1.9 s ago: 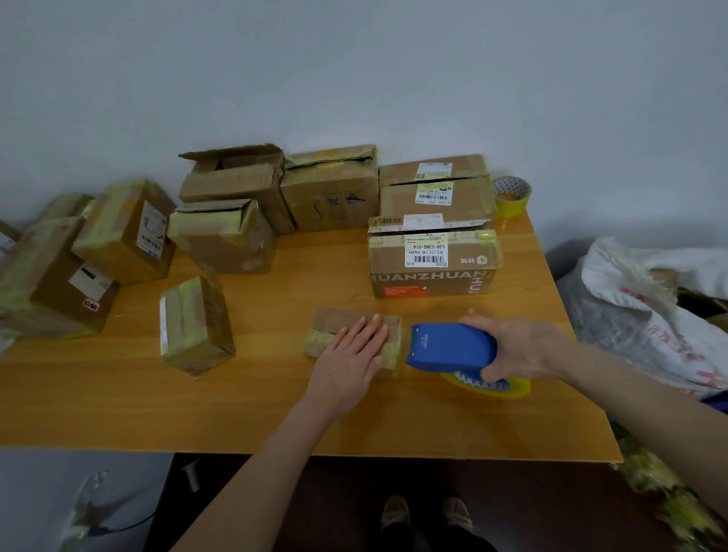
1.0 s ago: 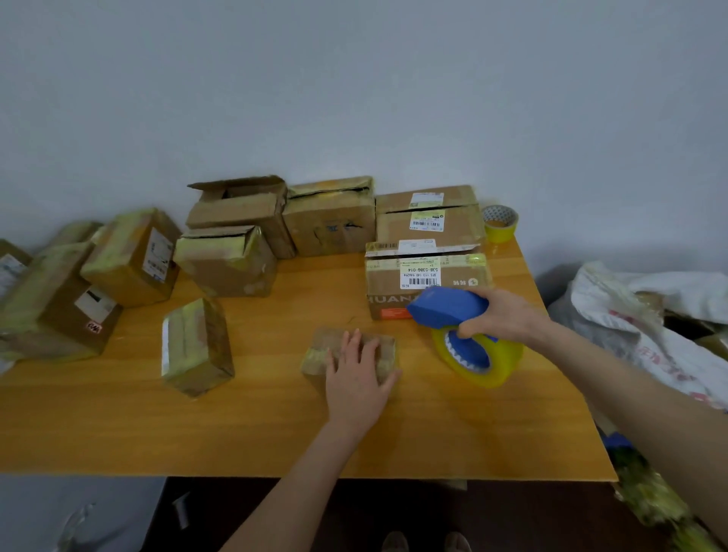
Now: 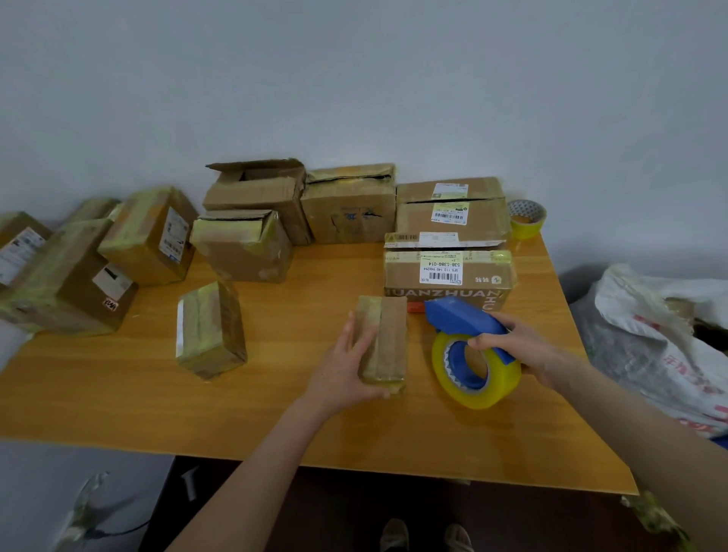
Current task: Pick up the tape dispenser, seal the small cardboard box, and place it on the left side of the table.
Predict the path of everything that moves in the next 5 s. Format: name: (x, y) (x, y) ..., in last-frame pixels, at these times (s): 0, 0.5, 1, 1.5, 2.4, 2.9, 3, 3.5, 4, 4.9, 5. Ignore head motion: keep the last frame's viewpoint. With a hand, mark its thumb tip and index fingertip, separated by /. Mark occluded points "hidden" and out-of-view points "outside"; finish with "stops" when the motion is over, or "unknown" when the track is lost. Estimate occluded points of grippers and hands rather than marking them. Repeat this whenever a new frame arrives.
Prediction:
blue tape dispenser with yellow tape roll: (472, 352) (467, 315) (436, 335) (431, 333) (435, 333) (433, 336) stops
left hand: (386, 394)/(376, 319) (390, 383)/(379, 322) (389, 329)/(396, 331) (385, 327)/(382, 322) (386, 326)/(386, 329) (372, 319)/(365, 322) (365, 318)/(358, 320) (379, 323)/(394, 348) (392, 342)/(391, 337) (381, 339)/(384, 328) (380, 337)/(380, 325)
right hand: (466, 344)/(470, 321) (476, 326)/(461, 279) (452, 352)/(421, 291) (449, 347)/(423, 292) (443, 339)/(430, 289) (438, 334)/(423, 287) (443, 339)/(423, 291) (452, 351)/(422, 296) (452, 350)/(429, 294) (444, 352)/(428, 300) (449, 352)/(427, 301)

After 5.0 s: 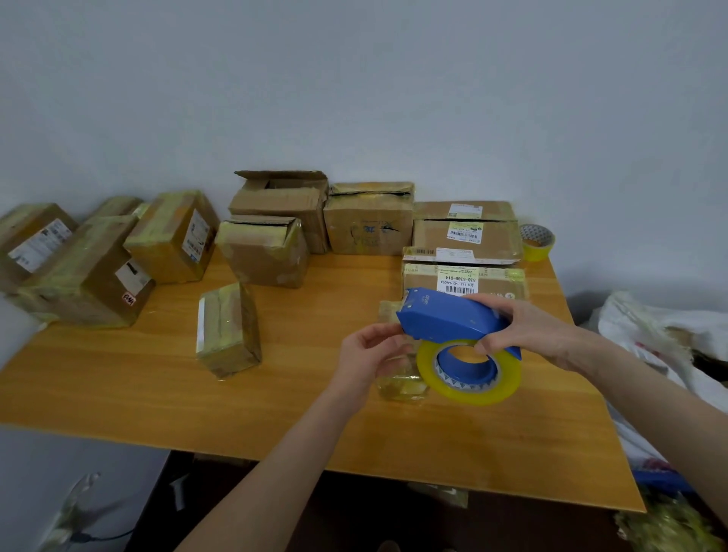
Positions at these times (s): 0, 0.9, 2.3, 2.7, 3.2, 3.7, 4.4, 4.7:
blue tape dispenser with yellow tape roll: (463, 344) (461, 349) (464, 340) (459, 359) (505, 377) (489, 380) (477, 383) (486, 383)
left hand: (405, 340)/(404, 329) (391, 332)/(381, 317) (396, 329)/(399, 333) (382, 342)/(382, 352) (348, 361)/(351, 373) (350, 358)/(350, 373) (393, 381)/(403, 340) (396, 391)/(415, 346)
right hand: (475, 355)/(454, 307) (470, 367)/(452, 314) (469, 358)/(447, 312) (477, 382)/(454, 326) (523, 398)/(496, 349) (501, 396)/(479, 351) (472, 401)/(469, 356) (490, 401)/(462, 344)

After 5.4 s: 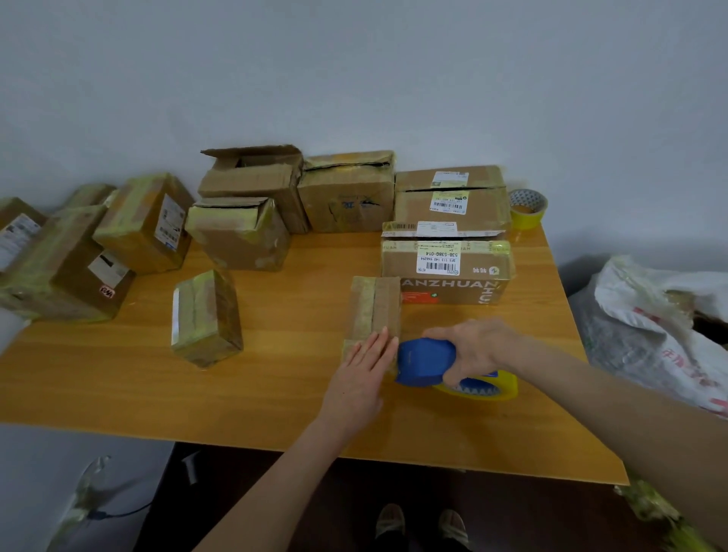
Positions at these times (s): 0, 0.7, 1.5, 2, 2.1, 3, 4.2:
blue tape dispenser with yellow tape roll: (454, 368) (476, 354) (487, 358) stops
left hand: (376, 379)/(394, 329) (386, 367)/(397, 325) (357, 348)/(336, 323) (350, 345)/(343, 339) (353, 349)/(345, 342) (361, 356)/(345, 308) (343, 329)/(322, 295)
right hand: (439, 379)/(415, 335) (471, 342)/(477, 334) (368, 347)/(395, 311) (376, 346)/(397, 323) (382, 351)/(399, 324) (377, 359)/(387, 332) (393, 328)/(406, 291)

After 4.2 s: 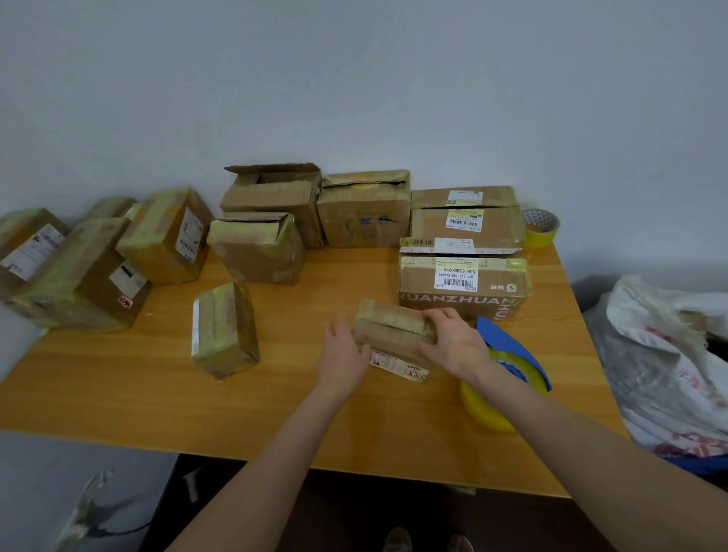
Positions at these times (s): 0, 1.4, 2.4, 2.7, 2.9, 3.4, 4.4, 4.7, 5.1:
blue tape dispenser with yellow tape roll: (508, 371) (478, 359) (444, 366) (477, 387) (473, 384) (466, 388) (498, 396) (477, 383) (487, 377)
left hand: (363, 342)/(342, 308) (409, 385)/(376, 324) (356, 344)/(358, 355) (339, 368)/(343, 382) (341, 365)/(345, 380) (356, 370)/(352, 373) (387, 407)/(402, 354) (387, 406)/(403, 353) (393, 398)/(404, 352)
right hand: (413, 342)/(425, 306) (461, 373)/(478, 334) (466, 391)/(431, 335) (493, 409)/(461, 361) (490, 405)/(459, 358) (481, 410)/(451, 363) (497, 409)/(464, 356) (465, 395)/(436, 353) (464, 376)/(448, 343)

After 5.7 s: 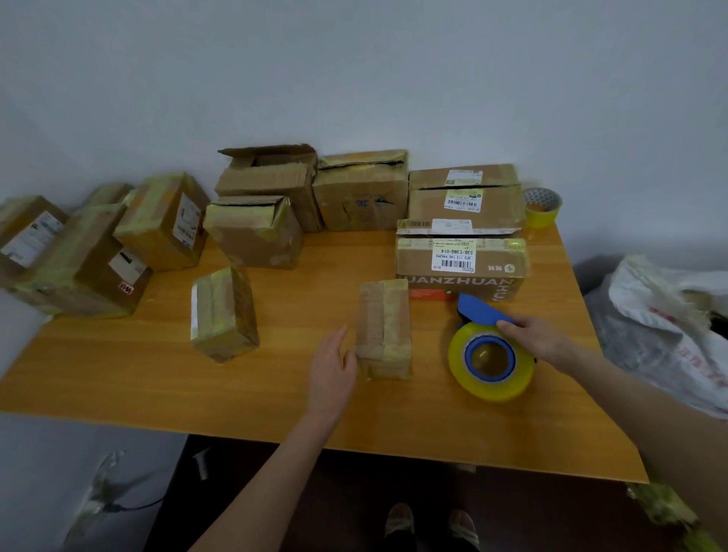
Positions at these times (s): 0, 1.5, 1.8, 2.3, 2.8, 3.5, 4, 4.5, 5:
small taped cardboard box: (384, 328) (386, 319) (385, 316) (387, 317) (339, 298) (265, 303) (176, 203) (118, 157) (113, 167)
small taped box with white side label: (223, 314) (223, 314) (223, 314) (223, 314) (223, 314) (218, 310) (97, 215) (28, 165) (58, 175)
left hand: (351, 347)/(341, 323) (380, 354)/(356, 341) (374, 350)/(336, 321) (355, 328)/(340, 323) (317, 313)/(319, 319) (206, 318)/(217, 331) (69, 236)/(83, 244) outside/(14, 190) (10, 170)/(36, 189)
right hand: (495, 322)/(496, 326) (389, 356)/(404, 326) (393, 336)/(413, 311) (406, 324)/(407, 333) (351, 315)/(365, 311) (267, 308)/(282, 307) (176, 213)/(193, 219) (109, 161)/(129, 170) (89, 165)/(122, 179)

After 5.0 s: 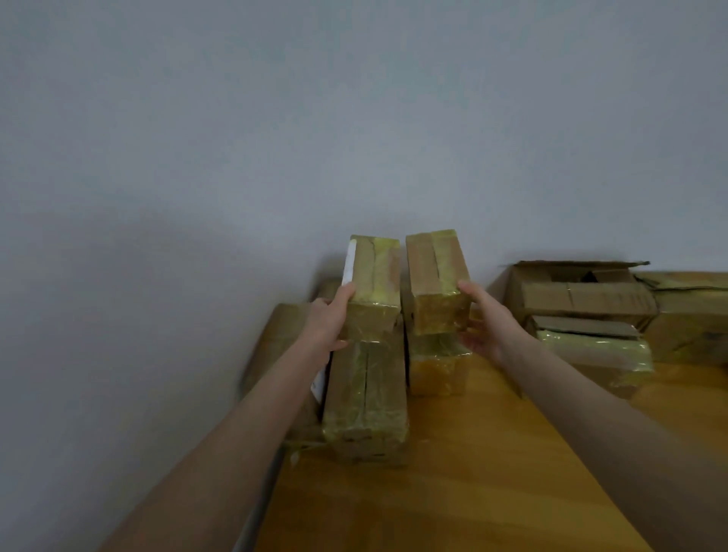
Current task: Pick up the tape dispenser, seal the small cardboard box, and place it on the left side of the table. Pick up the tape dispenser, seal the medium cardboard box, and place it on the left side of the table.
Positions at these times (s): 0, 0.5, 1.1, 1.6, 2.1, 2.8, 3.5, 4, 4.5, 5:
small taped cardboard box: (437, 280) (426, 310) (419, 308) stops
small taped box with white side label: (372, 286) (349, 331) (342, 330) (342, 330) (342, 330) (342, 330) (342, 330) (342, 330) (342, 330) hidden
left hand: (351, 284)/(345, 300) (352, 318)/(330, 304) (502, 314)/(484, 288) outside outside outside outside outside outside outside
right hand: (455, 285)/(457, 297) (434, 313)/(447, 306) (532, 326)/(551, 296) outside outside outside outside outside outside outside

